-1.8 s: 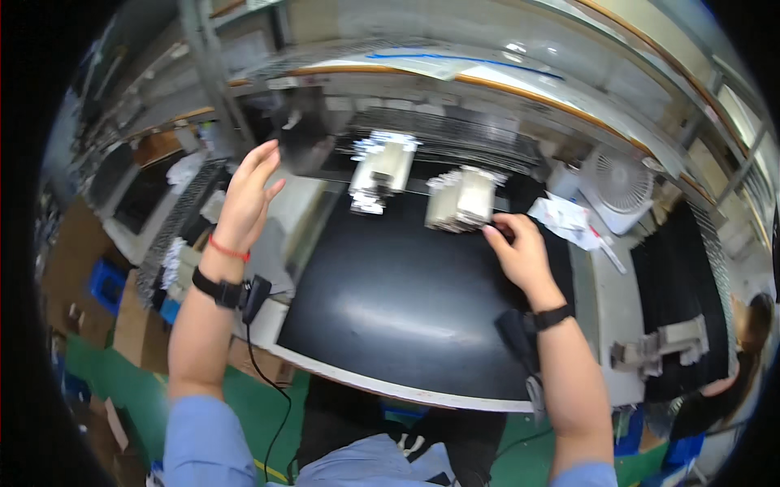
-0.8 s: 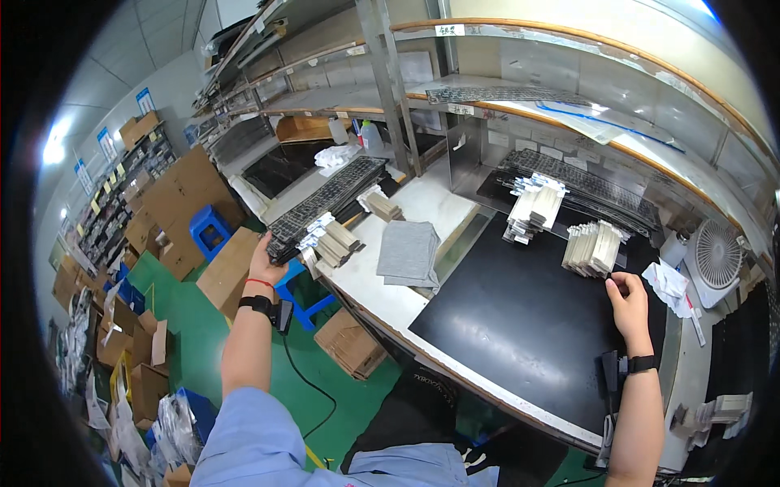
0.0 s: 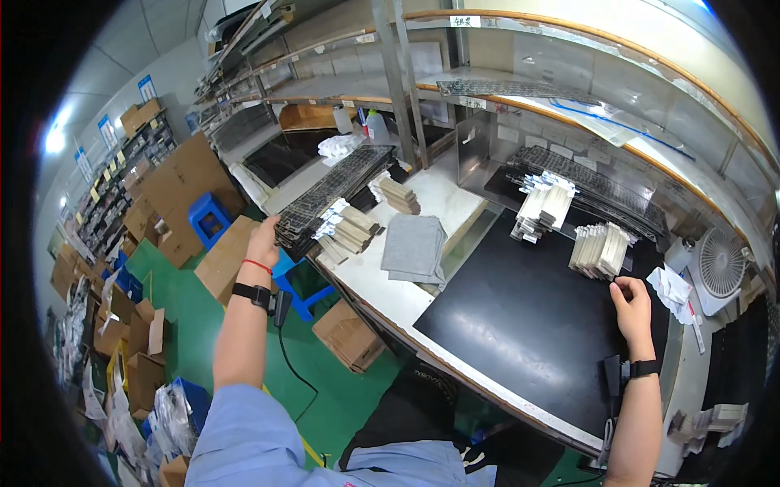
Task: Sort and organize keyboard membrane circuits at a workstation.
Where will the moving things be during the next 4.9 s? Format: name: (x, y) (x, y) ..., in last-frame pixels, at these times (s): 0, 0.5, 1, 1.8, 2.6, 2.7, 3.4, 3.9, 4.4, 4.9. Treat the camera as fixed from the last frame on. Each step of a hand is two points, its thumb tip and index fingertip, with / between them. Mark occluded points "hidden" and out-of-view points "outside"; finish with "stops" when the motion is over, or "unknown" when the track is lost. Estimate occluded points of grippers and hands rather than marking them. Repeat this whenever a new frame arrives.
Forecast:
stack of keyboard membranes with ribbon tails: (333, 191) (330, 185) (334, 188) (366, 200) (423, 244) (450, 309) (558, 302) (553, 315) (560, 312) (565, 313)
left hand: (277, 216)/(283, 217) (299, 203)/(300, 203) (312, 215)/(311, 212) (351, 202)/(364, 207) (349, 273)/(393, 244) (378, 308)/(431, 287) (462, 261)/(508, 261) (448, 262)/(478, 254) (463, 253)/(498, 251) (498, 260)/(514, 277)
right hand: (613, 288)/(618, 284) (615, 286)/(620, 282) (616, 268)/(621, 262) (457, 303)/(461, 286) (504, 265)/(538, 214) (516, 284)/(546, 243) (602, 312)/(613, 272) (567, 328)/(588, 284) (554, 324)/(577, 269) (543, 320)/(577, 295)

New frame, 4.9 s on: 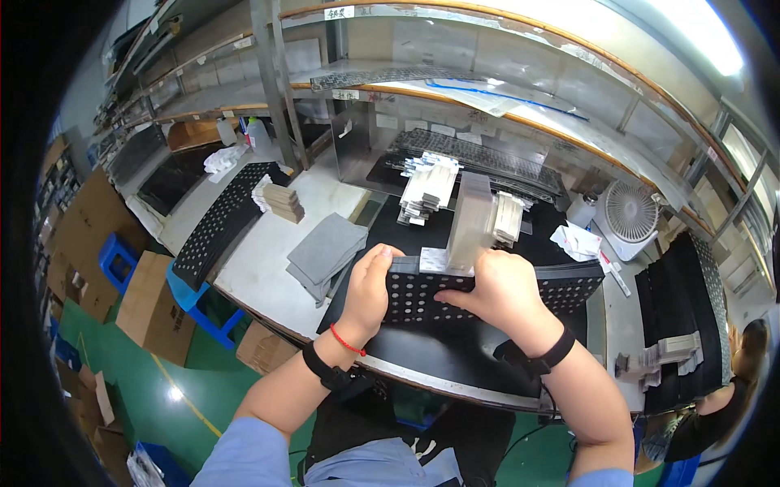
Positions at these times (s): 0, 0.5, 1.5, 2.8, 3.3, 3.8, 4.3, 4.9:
stack of keyboard membranes with ribbon tails: (469, 287) (469, 296) (465, 292) (476, 289) (470, 289) (466, 291) (466, 294) (475, 267)
left hand: (385, 249)/(405, 263) (385, 257)/(405, 255) (403, 408)/(393, 391) (404, 335)/(428, 294) (410, 194)/(421, 201) (423, 236)/(429, 243) (413, 215)/(422, 219) (420, 233)/(430, 199)
right hand: (445, 299)/(476, 269) (464, 315)/(476, 279) (458, 309)/(469, 259) (480, 354)/(471, 293) (500, 325)/(499, 256) (500, 309)/(498, 255) (493, 283)/(500, 260) (508, 269)/(519, 249)

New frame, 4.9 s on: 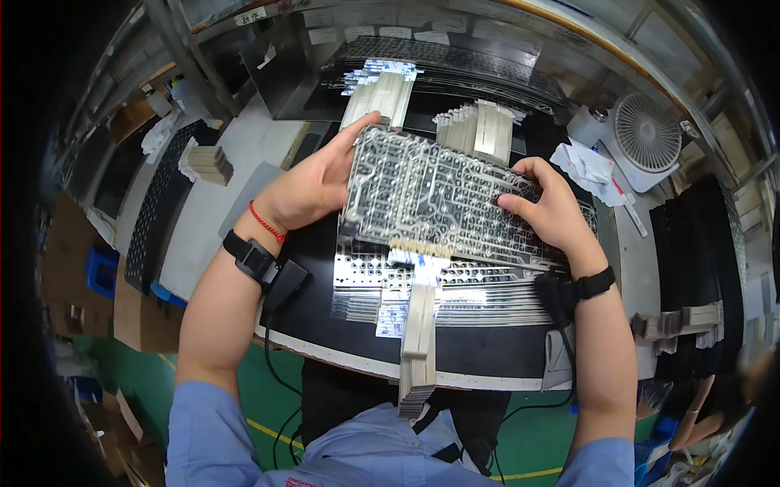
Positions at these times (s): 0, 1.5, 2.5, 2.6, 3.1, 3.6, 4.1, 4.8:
stack of keyboard membranes with ribbon tails: (451, 207) (439, 208) (438, 189) (445, 194) (468, 215) (467, 213) stops
left hand: (360, 174)/(379, 120) (379, 146)/(400, 128) (349, 213)/(359, 93) (361, 211)/(355, 94) (356, 236)/(362, 109) (359, 223)/(364, 111) unknown
right hand: (497, 205)/(511, 176) (469, 266)/(470, 166) (455, 258)/(468, 161) (450, 260)/(461, 162) (428, 272)/(443, 167) stops

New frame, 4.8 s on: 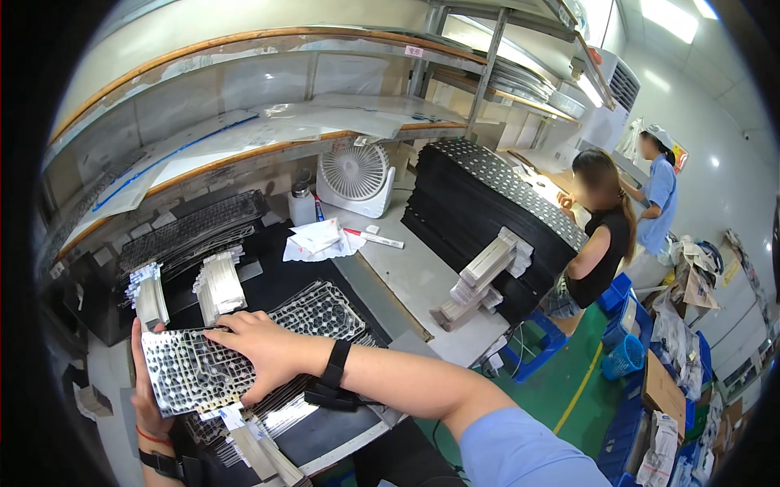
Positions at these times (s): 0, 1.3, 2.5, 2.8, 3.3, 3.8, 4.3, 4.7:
left hand: (135, 373)/(139, 316) (140, 345)/(161, 328) (141, 346)/(162, 330) unknown

